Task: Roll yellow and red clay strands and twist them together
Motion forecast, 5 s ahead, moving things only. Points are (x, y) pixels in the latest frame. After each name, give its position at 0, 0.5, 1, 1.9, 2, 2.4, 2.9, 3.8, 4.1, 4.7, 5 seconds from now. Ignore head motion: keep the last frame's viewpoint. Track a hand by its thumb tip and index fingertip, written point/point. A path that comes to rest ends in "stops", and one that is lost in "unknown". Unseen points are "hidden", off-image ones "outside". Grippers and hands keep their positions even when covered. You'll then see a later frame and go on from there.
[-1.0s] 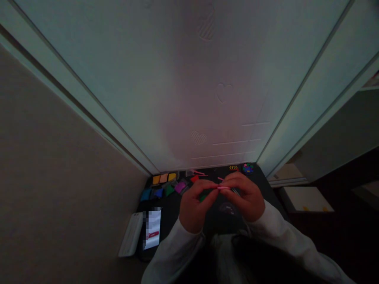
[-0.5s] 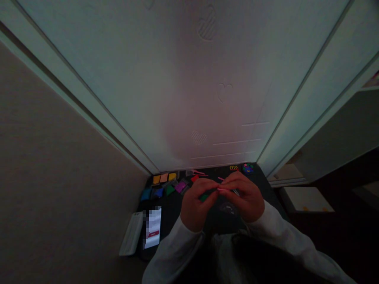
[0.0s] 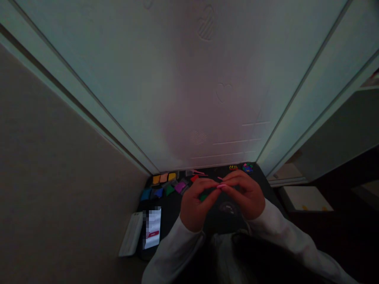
left hand: (218, 193)/(219, 186) (212, 184)/(213, 182) (219, 194)/(218, 181) (219, 198)/(219, 186) (219, 197)/(219, 186) (219, 198)/(219, 185) (220, 198)/(220, 186) (218, 198)/(218, 188) (215, 195)/(214, 184) stops
right hand: (224, 189)/(221, 186) (226, 182)/(221, 183) (224, 185)/(222, 189) (222, 188)/(222, 195) (222, 188)/(221, 194) (221, 189)/(222, 195) (221, 190)/(222, 195) (220, 190)/(221, 195) (222, 188)/(222, 193) (223, 190)/(220, 184) (223, 191)/(220, 187)

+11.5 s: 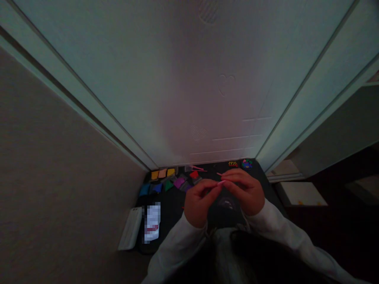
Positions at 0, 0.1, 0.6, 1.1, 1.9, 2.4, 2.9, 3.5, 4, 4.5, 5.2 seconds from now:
left hand: (219, 189)/(220, 186) (219, 189)/(220, 185) (220, 189)/(221, 186) (220, 189)/(221, 186) (220, 189)/(221, 186) (220, 188)/(220, 185) (215, 190)/(219, 183) (214, 191)/(218, 187) (216, 192)/(219, 187) (217, 192)/(219, 187) (209, 185)/(208, 184)
right hand: (225, 185)/(223, 181) (225, 184)/(223, 182) (226, 184)/(223, 182) (224, 186)/(222, 184) (223, 186)/(221, 184) (223, 187)/(221, 184) (218, 191)/(215, 188) (218, 193)/(216, 190) (216, 193)/(213, 191) (216, 194)/(214, 193) (218, 196)/(220, 173)

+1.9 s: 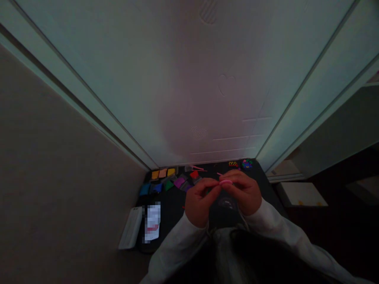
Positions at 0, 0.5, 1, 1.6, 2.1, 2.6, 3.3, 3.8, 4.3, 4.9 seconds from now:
pink clay disc: (226, 181) (225, 182) (220, 187) (220, 189) (220, 189) (220, 189) (215, 183) (217, 185) (217, 183) (219, 186)
left hand: (221, 189)/(221, 186) (220, 188)/(221, 185) (215, 190)/(219, 182) (214, 191)/(218, 187) (216, 192)/(219, 187) (217, 192)/(219, 187) (209, 184)/(208, 183) (215, 186)/(217, 184) (216, 185)/(220, 182) (218, 191)/(219, 187)
right hand: (223, 186)/(221, 184) (223, 187)/(221, 184) (218, 191)/(215, 188) (218, 193)/(216, 190) (217, 193)/(213, 191) (216, 194)/(214, 193) (218, 195)/(220, 173) (217, 194)/(215, 179) (221, 189)/(218, 177) (224, 188)/(222, 186)

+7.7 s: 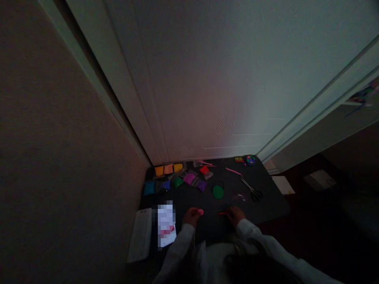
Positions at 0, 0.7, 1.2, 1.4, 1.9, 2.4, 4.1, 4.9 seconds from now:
red clay strand: (224, 213) (224, 213) (224, 213) (224, 213) (224, 213) (224, 212) hidden (215, 207)
left hand: (202, 211)/(199, 211) (199, 209)/(195, 204) (201, 207)/(200, 205) (202, 206)/(201, 205) (220, 212)/(218, 208) (223, 213)/(222, 213) (223, 211)/(222, 212) (213, 195)/(211, 189)
right hand: (227, 214)/(225, 213) (239, 201)/(238, 192) (239, 203)/(243, 195) (240, 205)/(245, 199) (241, 204)/(245, 198) (233, 218)/(232, 214) (229, 219)/(228, 216) (234, 194)/(233, 188)

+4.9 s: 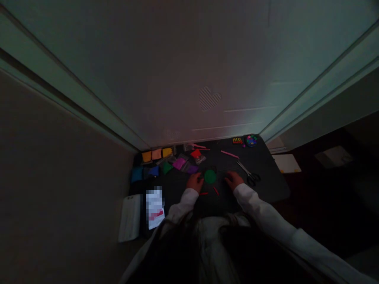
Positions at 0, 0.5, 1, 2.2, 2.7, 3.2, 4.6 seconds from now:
left hand: (203, 181)/(202, 174) (203, 178)/(203, 175) (204, 177)/(205, 172) (205, 177)/(206, 174) (206, 175)/(208, 171) (205, 175)/(207, 174) (187, 195)/(186, 193)
right hand: (226, 179)/(227, 173) (218, 175)/(216, 173) (218, 175)/(216, 171) (218, 175)/(215, 172) (218, 173)/(214, 170) (218, 174)/(214, 171) (228, 193)/(228, 185)

